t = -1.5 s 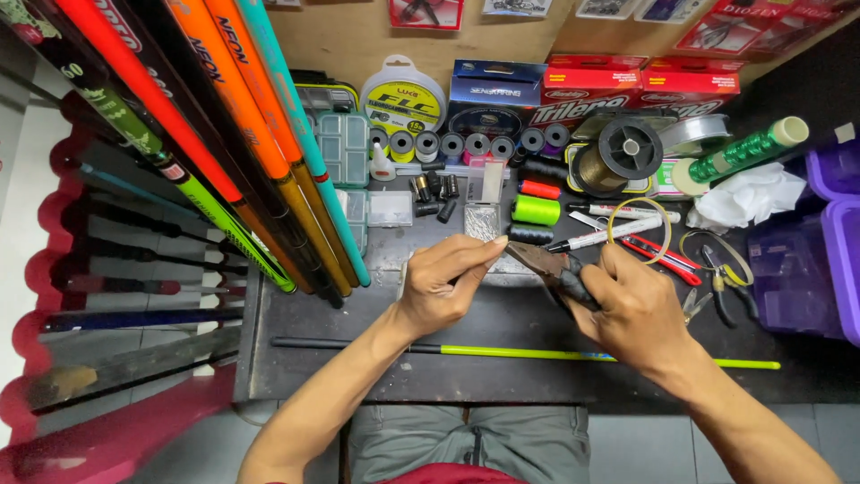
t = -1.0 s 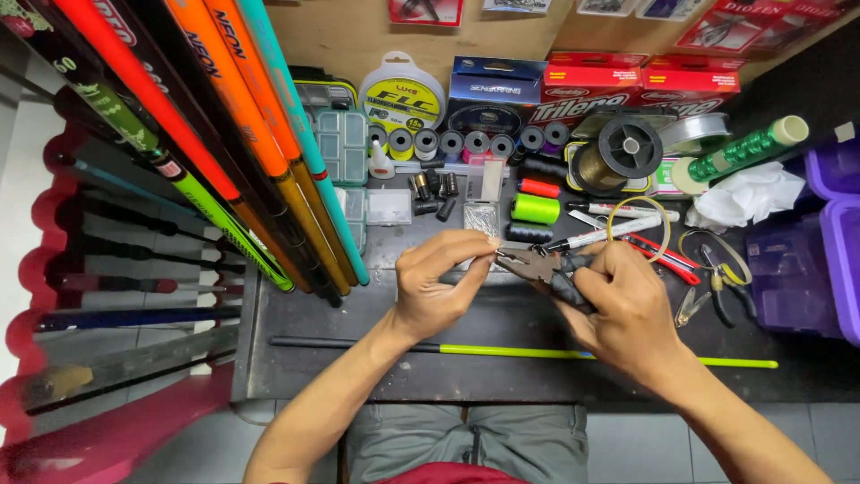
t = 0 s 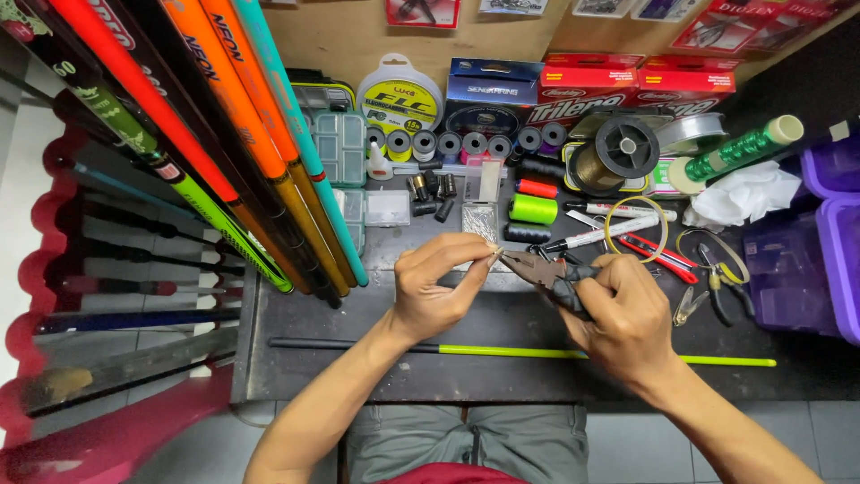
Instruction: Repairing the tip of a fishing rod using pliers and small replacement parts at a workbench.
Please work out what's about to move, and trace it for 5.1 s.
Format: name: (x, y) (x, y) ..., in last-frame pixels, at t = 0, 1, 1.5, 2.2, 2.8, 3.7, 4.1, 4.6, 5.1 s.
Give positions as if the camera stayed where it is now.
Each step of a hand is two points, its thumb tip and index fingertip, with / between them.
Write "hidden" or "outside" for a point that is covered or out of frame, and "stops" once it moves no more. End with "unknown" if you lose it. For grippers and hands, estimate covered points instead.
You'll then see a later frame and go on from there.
rusty pliers with dark handles: (551, 277) (549, 282) (547, 287) (548, 289) (583, 290) (559, 303) (528, 325) (525, 333) (534, 325)
small translucent white plastic case: hidden hidden hidden hidden (412, 283) (440, 293) (457, 299) (473, 318) (442, 283)
left hand: (493, 255)/(496, 253) (490, 252)/(494, 252) (492, 255)/(500, 257) (497, 258)/(502, 260) (526, 296)/(533, 289) (446, 283)/(422, 261) (464, 275)/(473, 257) (479, 286)/(498, 295) (515, 280)/(505, 273)
right hand: (561, 287)/(589, 305) (544, 299)/(577, 317) (536, 306)/(572, 324) (551, 293)/(547, 281) (598, 290)/(574, 308) (566, 308)/(560, 324) (530, 328)/(535, 333) (534, 337)/(533, 340) (519, 326)/(527, 331)

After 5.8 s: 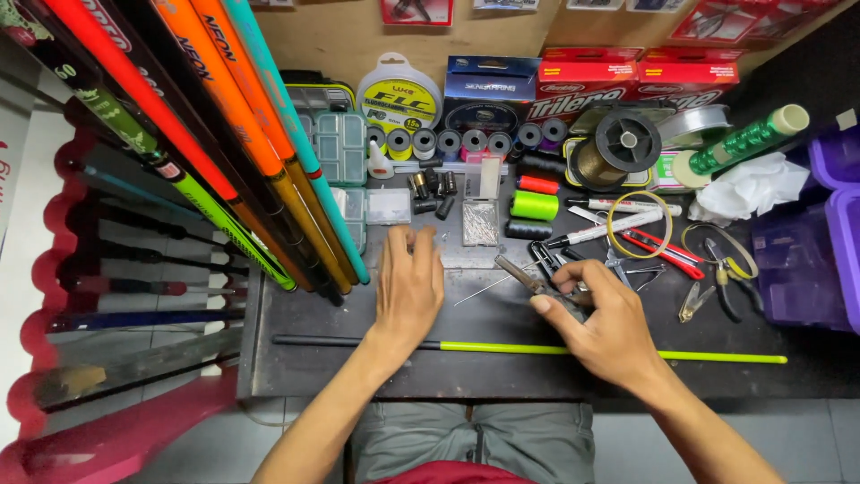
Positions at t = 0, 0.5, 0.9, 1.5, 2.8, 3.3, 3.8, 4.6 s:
rusty pliers with dark handles: (540, 288) (545, 289) (542, 303) (541, 294) (565, 293) (576, 294) (581, 247) (562, 228)
small translucent white plastic case: (410, 246) (415, 276) stops
tiny metal swivel: (499, 258) (503, 251) (503, 266) (489, 276) hidden hidden (444, 239) (444, 239)
left hand: (435, 254)/(433, 234) (504, 266)/(498, 245) (494, 268)/(497, 267) (480, 276)/(481, 274) (444, 228)/(448, 229) (440, 230)/(440, 240) (516, 334)/(544, 314) (538, 317)/(547, 294)
right hand: (538, 301)/(557, 284) (528, 302)/(574, 325) (524, 321)/(565, 343) (530, 304)/(587, 329) (553, 309)/(591, 332) (561, 308)/(596, 330) (578, 260)/(596, 261) (560, 246)/(577, 236)

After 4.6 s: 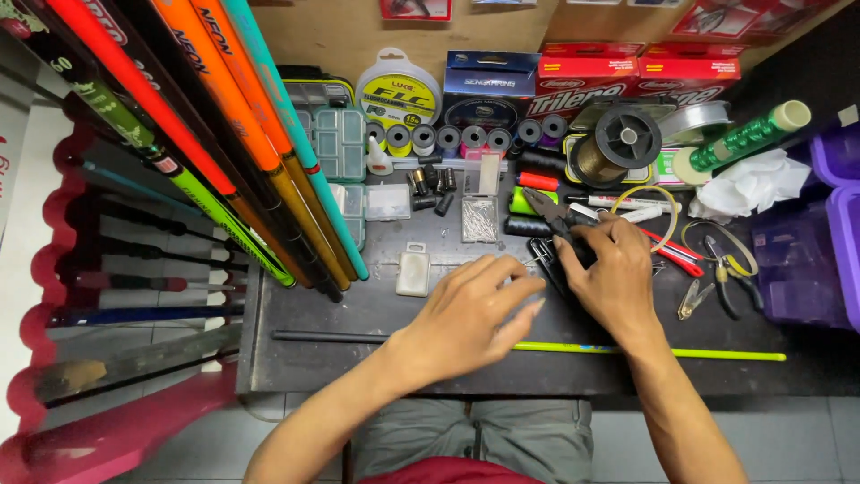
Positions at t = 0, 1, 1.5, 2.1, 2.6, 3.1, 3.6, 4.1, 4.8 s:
rusty pliers with dark handles: (562, 225) (593, 226) stops
left hand: (537, 314)/(546, 291) (469, 224)/(483, 213) (468, 176)/(477, 175) (447, 183)/(452, 166) (471, 205)/(477, 186) (494, 222)/(499, 206) (495, 221)/(504, 204) (494, 224)/(502, 206) (485, 221)/(498, 203)
right hand: (560, 243)/(577, 233) (501, 217)/(496, 206) (482, 226)/(479, 216) (493, 225)/(484, 212) (521, 207)/(517, 196) (513, 207)/(514, 202) (512, 208)/(521, 214) (520, 207)/(531, 209) (535, 206)/(532, 198)

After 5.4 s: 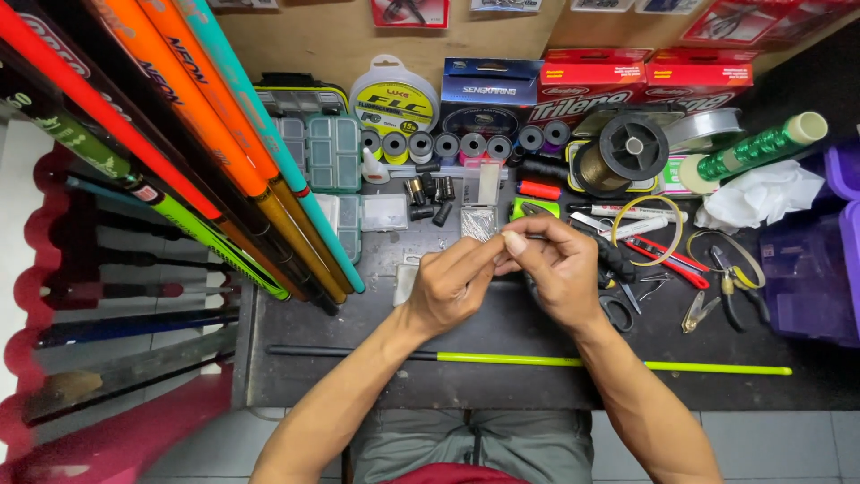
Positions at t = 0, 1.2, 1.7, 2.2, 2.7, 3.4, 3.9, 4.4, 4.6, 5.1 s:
rusty pliers with dark handles: (599, 250) (599, 250) (567, 257) (591, 264) (567, 346) (569, 356) (569, 353) (570, 367) stops
tiny metal swivel: (504, 234) (494, 225) (485, 213) (491, 253) (498, 314) (509, 318) (510, 321) (512, 331) stops
left hand: (493, 250)/(513, 238) (484, 241)/(497, 226) (475, 232)/(482, 213) (483, 274)/(489, 256) (483, 329)/(489, 315) (483, 335)/(500, 324) (495, 327)/(502, 327) (495, 338)/(502, 344) (489, 335)/(496, 341) (488, 333)/(496, 339)
right hand: (513, 238)/(505, 228) (526, 227)/(515, 229) (554, 261)/(579, 229) (579, 267)/(596, 242) (559, 359)/(611, 362) (572, 356)/(621, 368) (580, 347)/(629, 375) (571, 359)/(615, 384) (568, 354)/(621, 378) (592, 344)/(633, 388)

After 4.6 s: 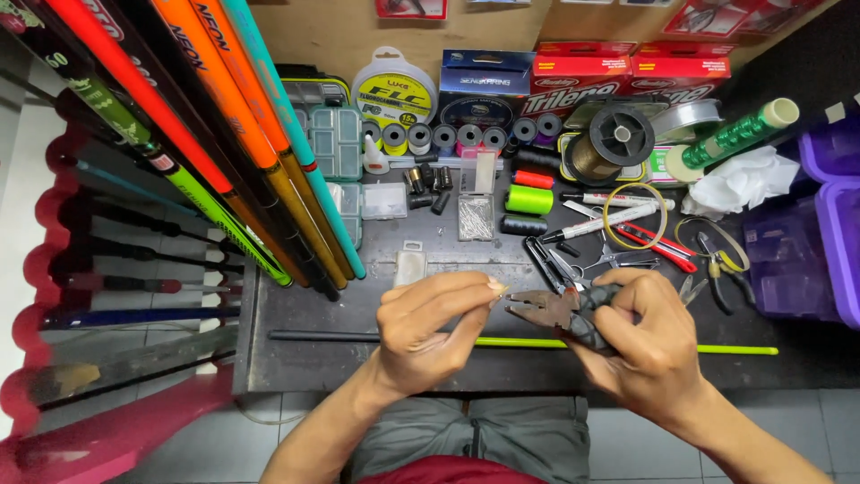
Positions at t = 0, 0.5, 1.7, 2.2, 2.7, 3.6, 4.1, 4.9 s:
rusty pliers with dark handles: (564, 312) (567, 313) (560, 324) (564, 323) (567, 316) (565, 300) (522, 318) (536, 313)
small translucent white plastic case: (410, 265) (410, 265) (410, 265) (410, 265) (410, 265) (434, 276) (447, 282) (508, 273)
tiny metal swivel: (507, 293) (508, 294) (511, 293) (515, 292) (528, 290) hidden hidden hidden
left hand: (489, 293)/(496, 295) (488, 292)/(496, 293) (496, 292)/(504, 290) (499, 293)/(509, 294) (514, 289)/(524, 289) (442, 274)/(414, 245) (459, 266)/(485, 244) (509, 275)/(502, 258)
right hand: (563, 318)/(614, 339) (586, 308)/(626, 347) (548, 344)/(575, 353) (546, 337)/(593, 345) (585, 324)/(563, 322) (574, 305)/(566, 314) (533, 321)/(537, 328) (524, 310)/(528, 319)

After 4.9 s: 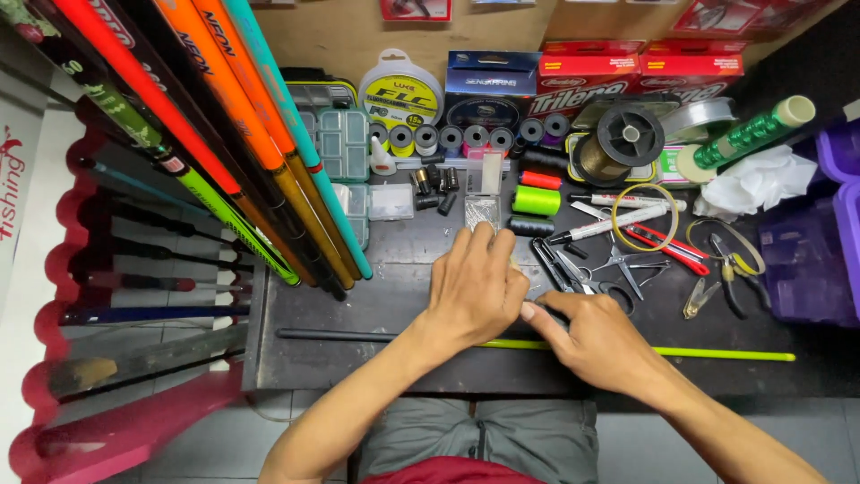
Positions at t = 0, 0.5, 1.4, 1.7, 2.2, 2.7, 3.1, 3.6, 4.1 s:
rusty pliers with dark handles: (540, 309) (542, 287) (556, 313) (556, 318) (558, 314) (558, 308) (557, 316) (586, 303) (595, 294)
small translucent white plastic case: (511, 269) (412, 243) (415, 263) stops
tiny metal swivel: hidden (500, 260) (521, 280) (509, 301) (505, 295) (502, 291) (499, 304) hidden hidden
left hand: (512, 271)/(505, 254) (439, 262)/(427, 227) (514, 281)/(514, 277) (498, 306)/(499, 296) (497, 298)/(495, 290) (495, 293)/(497, 287) (494, 306)/(494, 295) (443, 225)/(445, 222) (439, 227)/(441, 227)
right hand: (528, 306)/(532, 315) (544, 299)/(562, 279) (540, 334)/(588, 350) (536, 336)/(584, 344) (553, 317)/(606, 352) (559, 304)/(608, 347) (557, 315)/(604, 351) (568, 311)/(616, 339) (579, 301)/(615, 320)

